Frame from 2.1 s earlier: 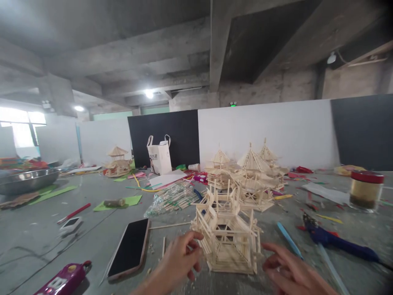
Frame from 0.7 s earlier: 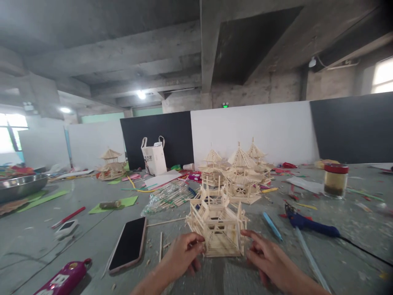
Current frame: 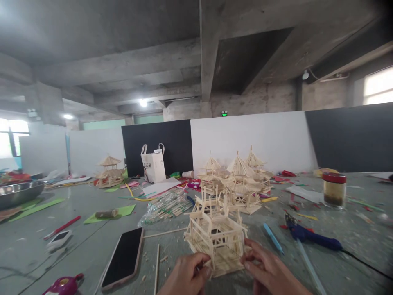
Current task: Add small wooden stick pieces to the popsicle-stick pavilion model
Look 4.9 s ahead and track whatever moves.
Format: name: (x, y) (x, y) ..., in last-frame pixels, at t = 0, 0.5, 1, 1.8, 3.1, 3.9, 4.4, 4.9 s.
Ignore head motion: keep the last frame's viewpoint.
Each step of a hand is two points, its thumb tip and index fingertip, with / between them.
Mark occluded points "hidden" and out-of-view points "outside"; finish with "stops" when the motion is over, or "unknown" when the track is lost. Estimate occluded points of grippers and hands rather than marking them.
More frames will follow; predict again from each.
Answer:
left hand: (210, 268)/(214, 272) (219, 281)/(223, 268) (190, 244)/(193, 243) (195, 249)/(200, 250) (203, 255)/(208, 257) (206, 259)/(210, 263) (209, 261)/(212, 263) (208, 262)/(211, 259)
right hand: (246, 258)/(241, 242) (247, 253)/(244, 234) (253, 249)/(251, 235) (252, 253)/(248, 235) unknown

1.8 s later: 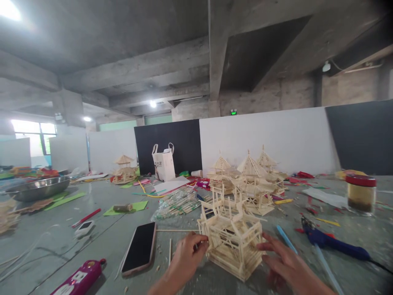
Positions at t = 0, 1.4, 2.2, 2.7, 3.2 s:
left hand: (206, 243)/(211, 245) (214, 249)/(219, 252) (216, 253)/(220, 258) (220, 256)/(223, 258) (219, 257)/(222, 254)

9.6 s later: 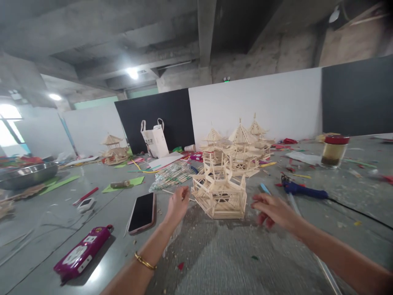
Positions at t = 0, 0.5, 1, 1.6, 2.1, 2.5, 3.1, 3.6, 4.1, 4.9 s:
thin wooden stick: (170, 193) (170, 193) (170, 193) (170, 193) (170, 193) (170, 193) (165, 196) (183, 206) (205, 217) (223, 220)
left hand: (189, 193)/(190, 189) (191, 194)/(192, 189) (189, 195)/(191, 192) (190, 195)/(192, 194) (189, 195)/(191, 194) (176, 191)/(177, 189) (185, 204)/(187, 207) (192, 210)/(193, 217) (197, 219)/(199, 221) (213, 211)/(211, 215)
right hand: (252, 203)/(250, 199) (241, 215)/(236, 207) (241, 215)/(236, 210) (242, 214)/(237, 209) (242, 214)/(237, 209) (250, 208)/(247, 203) (252, 210)/(246, 205) (253, 208)/(247, 206) (255, 204)/(248, 202) (251, 232)/(241, 223)

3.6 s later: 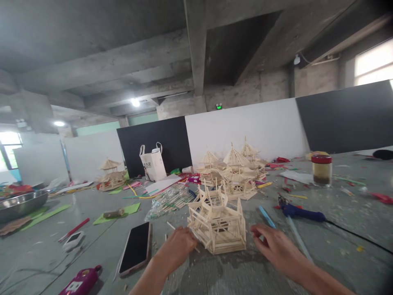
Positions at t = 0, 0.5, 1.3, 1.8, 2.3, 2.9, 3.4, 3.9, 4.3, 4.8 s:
thin wooden stick: (183, 237) (205, 250) (221, 251) (230, 243) (226, 244) (230, 254) (241, 272) (245, 282) stops
left hand: (192, 242)/(193, 250) (198, 252)/(200, 255) (212, 242)/(211, 246) (204, 235)/(206, 233) (210, 249)/(213, 253) (216, 255)/(215, 264) (240, 288)/(233, 284) outside (241, 293)/(233, 291) (238, 289)/(232, 291)
right hand: (255, 236)/(249, 234) (257, 232)/(250, 230) (253, 265)/(242, 254) (256, 264)/(253, 267) (265, 249)/(258, 238) (262, 256)/(259, 252) (258, 273)/(267, 281) (259, 285)/(270, 293) (258, 278)/(270, 291) (260, 288)/(273, 292)

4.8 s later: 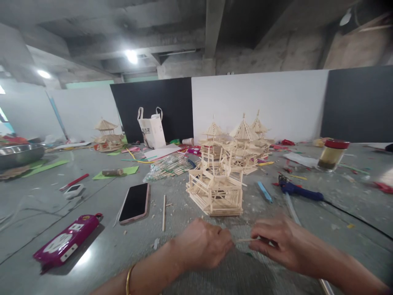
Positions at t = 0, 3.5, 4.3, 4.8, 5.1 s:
thin wooden stick: (241, 240) hidden (246, 246) (237, 246) (233, 245)
wooden stick pavilion with pointed roof: (244, 145) (237, 141) (237, 142) (234, 144) (233, 144)
right hand: (251, 246)/(261, 249) (248, 142)/(245, 144) (249, 143)/(246, 145) stops

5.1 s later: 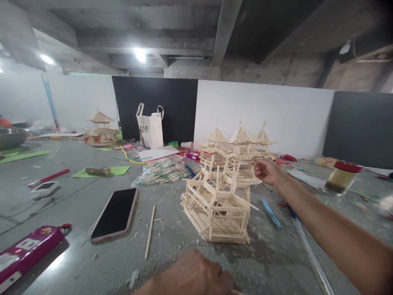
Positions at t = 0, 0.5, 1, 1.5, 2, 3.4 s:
thin wooden stick: (238, 292) (243, 293) (247, 294) (246, 294) hidden outside
left hand: outside (225, 291)/(213, 288) outside/(215, 293) outside unknown

